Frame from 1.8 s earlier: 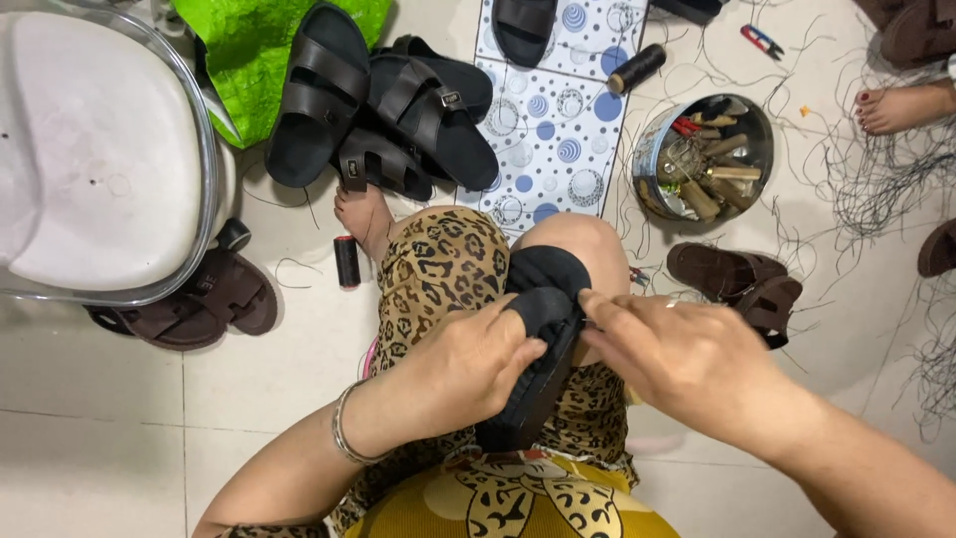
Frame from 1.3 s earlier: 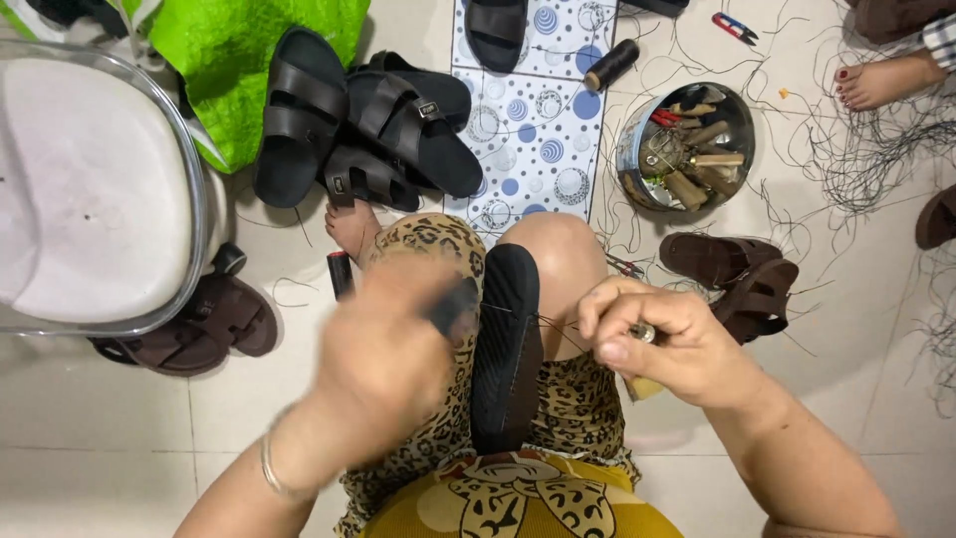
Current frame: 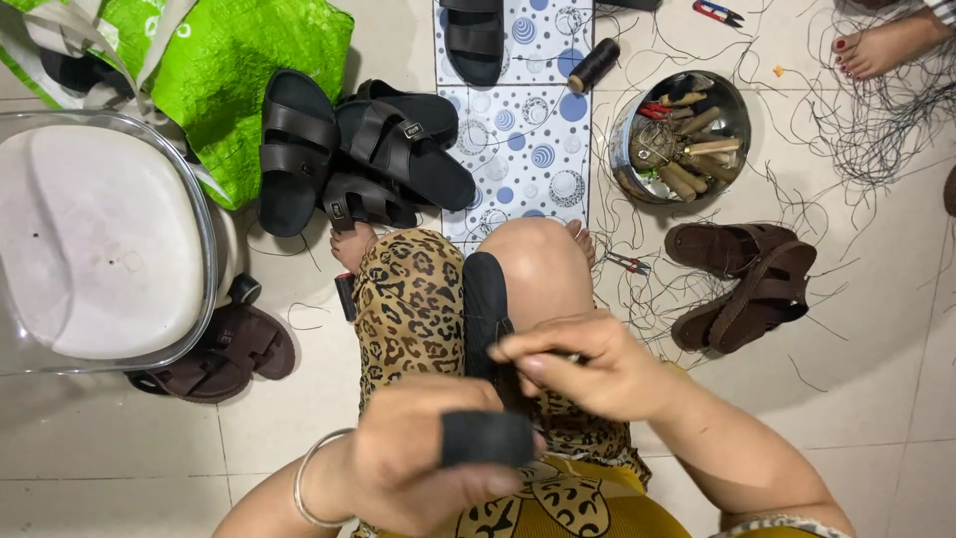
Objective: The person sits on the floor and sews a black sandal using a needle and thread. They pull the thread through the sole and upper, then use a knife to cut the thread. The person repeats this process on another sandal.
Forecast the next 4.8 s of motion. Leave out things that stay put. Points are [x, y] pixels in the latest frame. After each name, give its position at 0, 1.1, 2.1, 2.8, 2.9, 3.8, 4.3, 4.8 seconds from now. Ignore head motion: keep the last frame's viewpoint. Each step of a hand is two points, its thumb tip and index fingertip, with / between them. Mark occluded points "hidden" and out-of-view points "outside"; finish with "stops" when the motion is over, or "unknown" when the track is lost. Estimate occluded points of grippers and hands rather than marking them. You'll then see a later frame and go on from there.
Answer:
wooden-handled sewing awl: [568, 359] [578, 359] [568, 342] [536, 327] [534, 329] [730, 256] [858, 208] [590, 375]
black sewing thread: [500, 336] [524, 309] [552, 294] [547, 272] [546, 270] [547, 310] [551, 317] [537, 366]
left hand: [519, 475]/[523, 456] [313, 134]/[352, 142] [491, 361]/[455, 317] [448, 405]/[457, 385] [440, 366]/[445, 355] [406, 318]/[394, 272] [445, 390]/[460, 407] [370, 116]/[405, 109]
right hand: [531, 372]/[506, 360] [535, 347]/[533, 376] [578, 361]/[525, 327] [533, 339]/[539, 312] [532, 337]/[538, 311] [574, 384]/[577, 380] [788, 200]/[808, 150] [549, 377]/[534, 388]

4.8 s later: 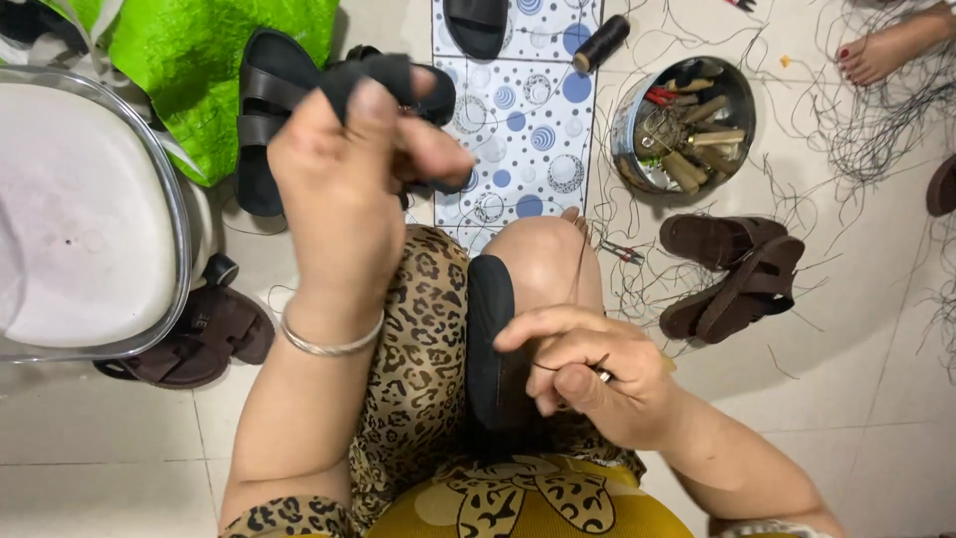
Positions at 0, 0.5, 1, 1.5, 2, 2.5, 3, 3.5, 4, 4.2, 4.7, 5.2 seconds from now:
black two-strap sandal: [496, 353] [496, 353] [496, 353] [496, 353] [496, 353] [496, 353] [496, 353] [496, 353] [453, 396] [457, 390] [459, 389] [446, 425]
wooden-handled sewing awl: [600, 374] [722, 210] [694, 256] [656, 317] [603, 403] [534, 380] [538, 369] [574, 338] [573, 339] [571, 338] [570, 331] [498, 351]
red-handled thread snips: [623, 253] [623, 253] [628, 253] [632, 253] [570, 401] [473, 377] [493, 363] [533, 323] [530, 316] [529, 315] [529, 308] [477, 335]
black sewing thread: [545, 363] [526, 292] [526, 292] [526, 292] [502, 325] [467, 295] [479, 337] hidden hidden hidden hidden [471, 266]
left hand: [379, 87]/[415, 80] [196, 162]/[214, 169] [211, 332]/[213, 341] [329, 296]/[298, 256] [310, 444]/[337, 429] [381, 444]/[412, 435] [490, 496]/[506, 496] [493, 491]/[479, 497] [457, 381]/[413, 372] [464, 370]/[420, 357] [468, 367]/[426, 351] [394, 350]/[407, 356]
right hand: [559, 375]/[540, 384] [678, 209]/[678, 189] [611, 244]/[620, 249] [626, 258]/[657, 234] [562, 399]/[535, 360] [468, 368]/[480, 339] [478, 365]/[489, 333] [522, 340]/[525, 303] [520, 328]/[530, 291] [518, 326]/[528, 290] [518, 320]/[528, 286] [490, 331]/[514, 309]

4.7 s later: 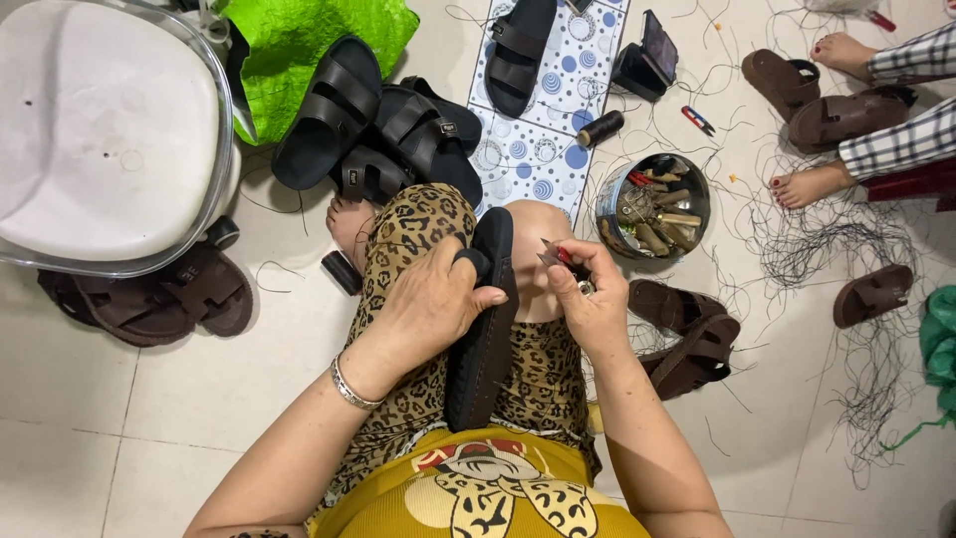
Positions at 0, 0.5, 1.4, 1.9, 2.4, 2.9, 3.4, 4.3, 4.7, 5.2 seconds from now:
black two-strap sandal: [484, 323] [491, 317] [461, 278] [504, 285] [484, 265] [583, 120] [577, 176] stops
black sandal with dark brown straps: [427, 145] [427, 145] [427, 145] [427, 145] [427, 145] [427, 145] [427, 145] [469, 182] [544, 277] [430, 331]
black two-strap sandal: [327, 114] [327, 114] [327, 114] [327, 114] [327, 114] [327, 114] [319, 146] [302, 165] stops
wooden-handled sewing awl: [586, 285] [538, 272] hidden hidden hidden [581, 235] [547, 214] [515, 274] [663, 365] [674, 389]
red-handled thread snips: [559, 256] [515, 253] [597, 355] [612, 373] stops
left hand: [502, 295]/[462, 284] [466, 239]/[470, 253] [471, 183]/[445, 176] [482, 407]/[470, 385] [446, 352]/[421, 314] [315, 275]/[277, 234] [287, 209]/[269, 223] [104, 297]/[98, 296] [97, 338]/[80, 316] [383, 364]/[375, 327]
right hand: [545, 268]/[554, 249] [533, 255]/[559, 235] [602, 318]/[612, 320] [615, 322]/[614, 317] [536, 338]/[523, 310] [596, 177]/[589, 179] [514, 148]/[511, 140] [503, 221]/[506, 228] [650, 335]/[639, 298] [691, 342]/[715, 300]

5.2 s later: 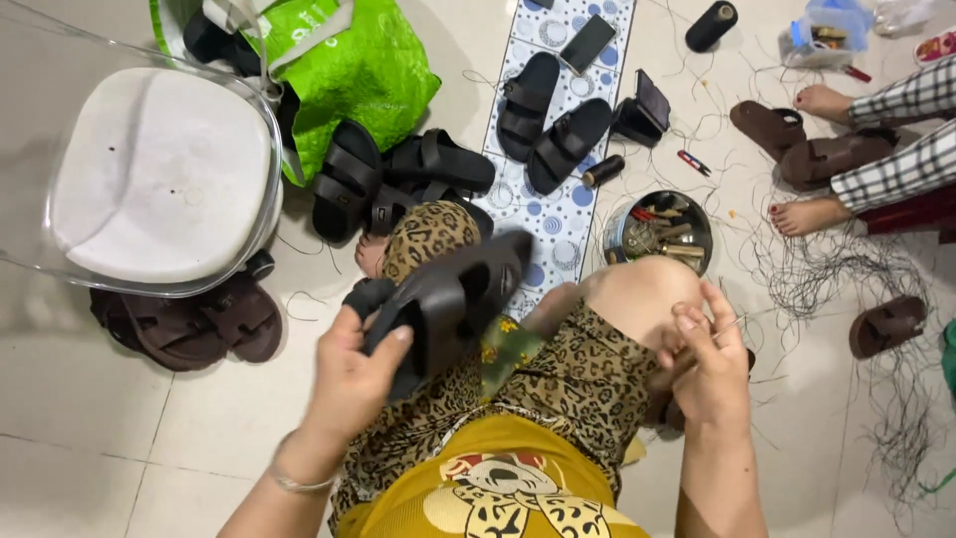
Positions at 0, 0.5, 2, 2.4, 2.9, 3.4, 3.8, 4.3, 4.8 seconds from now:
black sandal with dark brown straps: [448, 311] [533, 312] [536, 299] [537, 299] [535, 296] [539, 300] stops
wooden-handled sewing awl: [672, 366] hidden [584, 385] [587, 388] [585, 390] [553, 372] [607, 391] stops
black sewing thread: hidden hidden hidden hidden hidden hidden [530, 387] [723, 384] [525, 415]
left hand: [408, 325]/[401, 297] [510, 398]/[496, 370] [520, 401]/[525, 315] [524, 402]/[525, 317] [529, 397]/[524, 321] [514, 383]/[495, 362] [476, 455]/[479, 366] [172, 365]/[148, 334] [508, 427]/[515, 389]
right hand: [681, 316]/[703, 281] [593, 404]/[576, 369] [591, 412]/[553, 377] [590, 412]/[552, 379] [586, 408]/[556, 375] [559, 380]/[558, 364] [551, 448]/[549, 472] [830, 412]/[832, 430] [563, 398]/[549, 425]

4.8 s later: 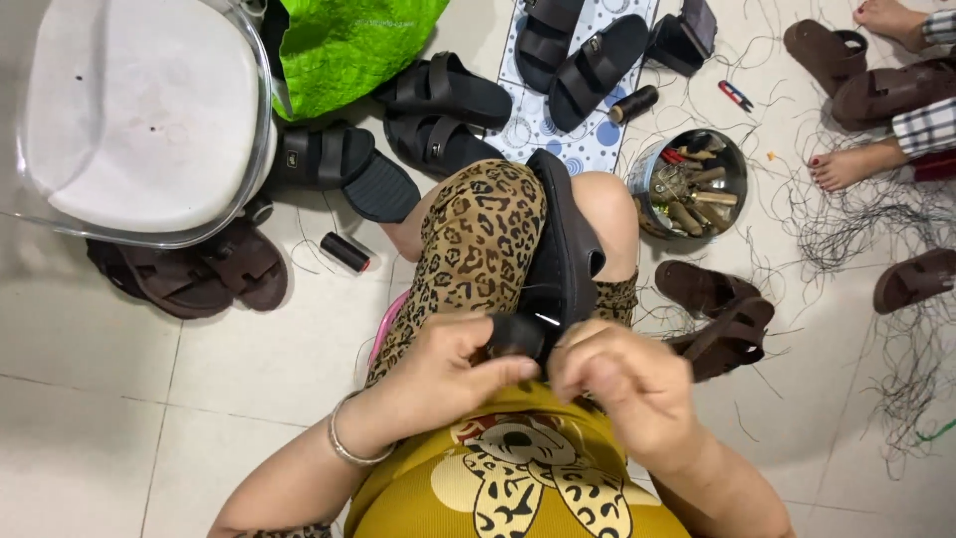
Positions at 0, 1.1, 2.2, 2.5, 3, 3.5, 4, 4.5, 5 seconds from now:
black sandal with dark brown straps: [563, 254] [563, 254] [563, 254] [563, 254] [551, 233] [554, 227] [553, 229] [553, 226] [550, 240]
wooden-handled sewing awl: [556, 323] [562, 331] hidden hidden [591, 328] [599, 333] [602, 328] [574, 330] [574, 324]
black sewing thread: [544, 374] [530, 328] [434, 298] hidden hidden hidden hidden hidden [534, 321]
left hand: [523, 385]/[531, 344] [511, 344]/[514, 335] [296, 248]/[291, 210] [500, 324]/[496, 261] [526, 349]/[520, 264] [533, 346]/[525, 265] [531, 351]/[527, 270] [540, 348]/[523, 269] [516, 335]/[526, 329]
right hand: [592, 358]/[571, 386] [563, 341]/[564, 316] unknown

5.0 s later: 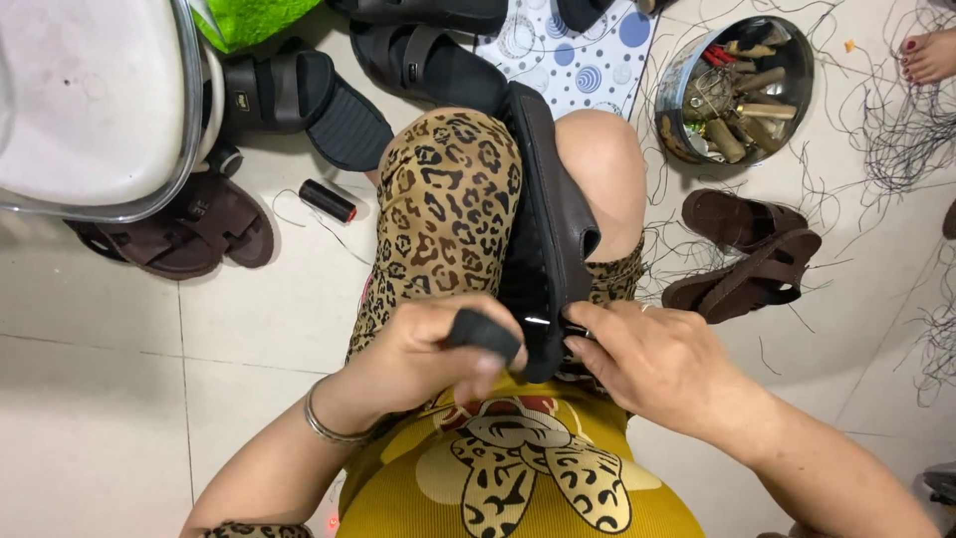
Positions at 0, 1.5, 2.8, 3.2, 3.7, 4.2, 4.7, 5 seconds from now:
black sandal with dark brown straps: [548, 232] [548, 232] [548, 232] [548, 232] [548, 232] [548, 232] [533, 229] [530, 223]
wooden-handled sewing awl: [575, 329] [578, 365] outside hidden hidden hidden [598, 325] [551, 323]
black sewing thread: [523, 341] [510, 371] [541, 334] [521, 365] [492, 320] [497, 306] hidden hidden
left hand: [500, 360]/[513, 351] [549, 501]/[490, 487] [448, 385]/[436, 402] [401, 230]/[403, 244] [204, 106]/[247, 115] [291, 167]/[262, 147] [516, 355]/[493, 277] [526, 346]/[508, 249]
right hand: [580, 337]/[582, 307] [538, 372]/[522, 358] [915, 292]/[927, 282] [604, 452]/[604, 454] [623, 348]/[589, 372] [651, 296]/[647, 243] [603, 345]/[559, 315] [572, 336]/[558, 307]

